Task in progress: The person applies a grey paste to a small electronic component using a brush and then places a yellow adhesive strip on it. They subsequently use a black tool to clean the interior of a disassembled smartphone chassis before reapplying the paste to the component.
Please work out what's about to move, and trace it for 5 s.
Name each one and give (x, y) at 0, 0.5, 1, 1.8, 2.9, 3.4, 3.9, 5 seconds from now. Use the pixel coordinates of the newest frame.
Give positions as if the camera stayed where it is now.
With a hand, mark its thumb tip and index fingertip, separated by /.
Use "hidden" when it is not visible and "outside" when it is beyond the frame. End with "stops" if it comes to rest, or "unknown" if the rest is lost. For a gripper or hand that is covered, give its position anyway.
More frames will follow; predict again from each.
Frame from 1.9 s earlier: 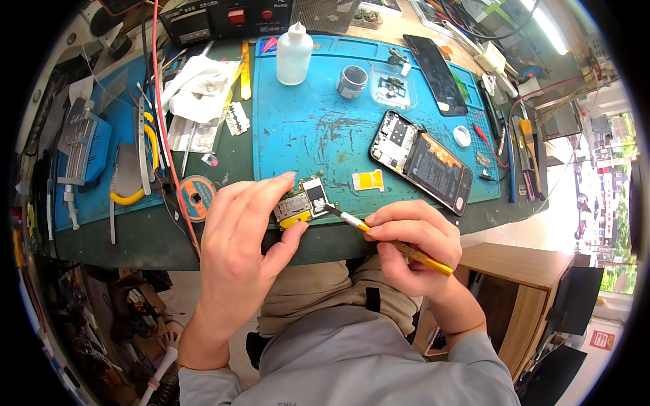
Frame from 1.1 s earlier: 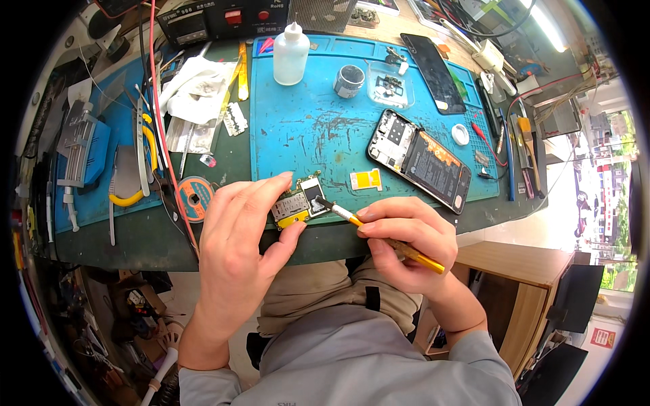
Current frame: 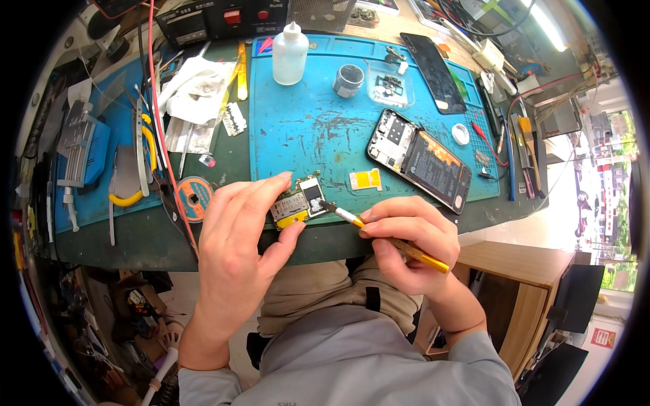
thin gold-handled brush: (387, 236) (392, 234) (397, 233) (395, 232) (392, 224) (398, 217) (407, 209) (461, 223)
right hand: (376, 238)/(370, 228) (376, 233)/(374, 223) (382, 232)/(379, 221) (377, 230)/(376, 216) (375, 223)/(374, 209) (387, 214)/(381, 199) (405, 209)/(393, 194) (485, 241)/(471, 213)

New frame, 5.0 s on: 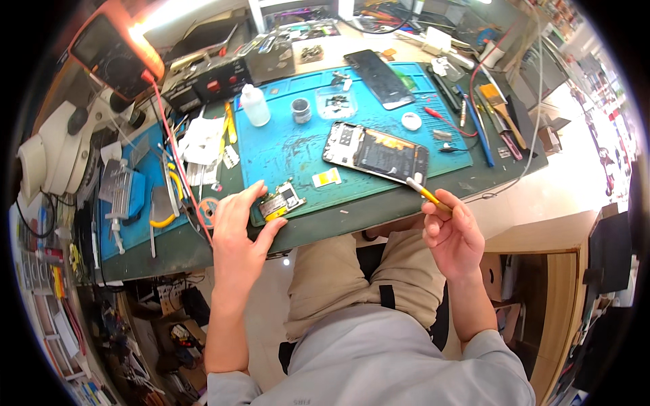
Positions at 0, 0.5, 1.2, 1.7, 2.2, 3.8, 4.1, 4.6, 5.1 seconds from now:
small phone circuit board: (280, 201) (276, 203) (280, 204) (259, 200) (269, 135) (251, 111) (250, 111) (253, 119) (259, 123)
thin gold-handled brush: (430, 197) (463, 128) (419, 76) stops
small metal shield plate with yellow adhesive film: (326, 178) (326, 178) (326, 178) (321, 182) (327, 98) (298, 116) (299, 117) (295, 123) (292, 125)
left hand: (275, 222)/(259, 184) (273, 222)/(256, 185) (275, 224)/(260, 186) (261, 220)/(238, 178) (259, 140)/(266, 128) (248, 115)/(261, 108) (275, 132)/(259, 91) (280, 137)/(260, 99) (275, 133)/(271, 110)
right hand: (460, 207)/(436, 185) (462, 136)/(461, 125) (414, 80)/(417, 76) (330, 179)/(330, 171) (341, 104)/(327, 93) (316, 125)/(320, 116) (323, 134)/(324, 122) (319, 135)/(312, 124) (316, 135)/(303, 118)

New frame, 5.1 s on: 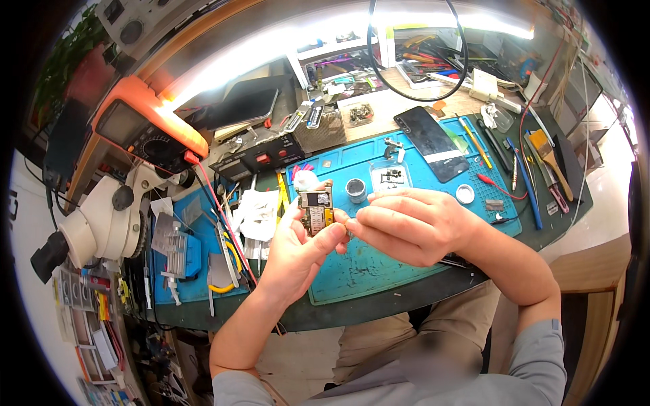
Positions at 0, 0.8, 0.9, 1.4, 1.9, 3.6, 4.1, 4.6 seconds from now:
small phone circuit board: (316, 210) (334, 219) (334, 218) (333, 216) (336, 217) hidden hidden hidden
small metal shield plate with yellow adhesive film: (350, 227) (366, 172) (369, 165) (372, 166) (378, 167) stops
left hand: (333, 227)/(326, 190) (323, 211)/(337, 200) (323, 212)/(336, 199) (325, 212)/(333, 196) (328, 215)/(339, 199) unknown
right hand: (373, 228)/(361, 217) (378, 187)/(363, 166) (389, 173)/(366, 167) (398, 166)/(376, 174) stops

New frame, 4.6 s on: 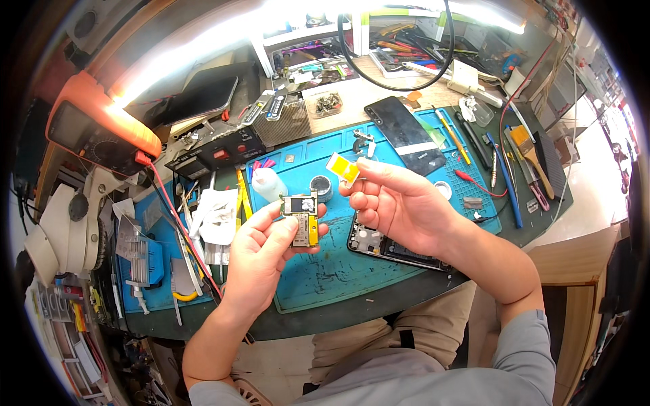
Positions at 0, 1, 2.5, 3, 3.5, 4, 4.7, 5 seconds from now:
small phone circuit board: hidden (302, 220) (309, 230) (309, 227) (315, 230) (315, 229) (317, 236) (318, 238)
small metal shield plate with yellow adhesive film: (343, 168) (333, 174) (306, 216) (308, 215) (314, 223) stops
right hand: (369, 162)/(344, 171) (350, 187)/(338, 177) (332, 230)/(326, 213) (338, 216)/(331, 190) (332, 221)/(331, 207) (332, 221)/(332, 211) (329, 224)/(322, 210) (329, 229)/(324, 216)

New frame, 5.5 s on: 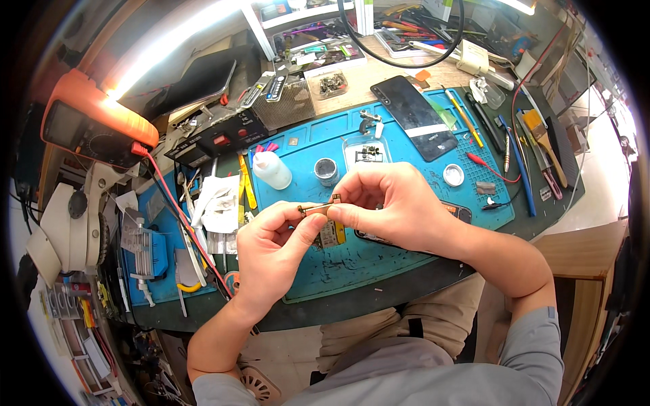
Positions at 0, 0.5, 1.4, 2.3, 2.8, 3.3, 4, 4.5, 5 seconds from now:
small phone circuit board: (327, 223) (328, 222) (326, 224) (312, 190) (310, 193) (308, 220) (313, 334) (337, 339) (350, 328)
small metal shield plate with yellow adhesive film: (321, 208) (322, 206) (323, 203) (332, 191) (327, 197) (328, 224) (327, 337) hidden hidden
left hand: (319, 220)/(320, 210) (316, 216)/(321, 206) (313, 210)/(322, 203) (314, 212)/(311, 183) (311, 209)/(311, 181) (302, 255)/(287, 216) (324, 349)/(314, 337) (345, 344)/(341, 341) (359, 336)/(356, 327)
right hand: (333, 212)/(335, 208) (335, 210)/(337, 206) (335, 210)/(328, 194) (336, 197)/(324, 168) (335, 204)/(324, 177) (339, 233)/(325, 201) (335, 351)/(332, 333) (357, 349)/(355, 337) (369, 336)/(371, 326)

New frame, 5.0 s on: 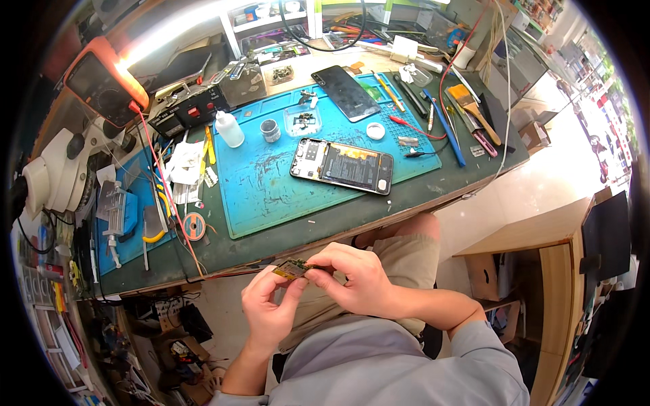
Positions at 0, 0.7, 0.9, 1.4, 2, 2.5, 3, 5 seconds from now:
small phone circuit board: (292, 268) (314, 232) (322, 217) (320, 192) (302, 179) (287, 169) (292, 176) (253, 198)
small metal shield plate with yellow adhesive film: hidden (327, 232) (331, 207) hidden hidden hidden (283, 170) (249, 185)
left hand: (303, 280)/(299, 271) (293, 235)/(295, 218) (302, 226)/(300, 205) (298, 204)/(295, 181) (285, 190)/(279, 165) (284, 186)/(278, 164) (273, 182)/(275, 173) (242, 184)/(240, 177)
right hand: (310, 274)/(310, 262) (335, 223)/(327, 213) (337, 219)/(332, 205) (338, 192)/(337, 182) (334, 163)/(323, 153) (309, 159)/(299, 151) (389, 158)/(379, 145) (469, 121)/(470, 120)

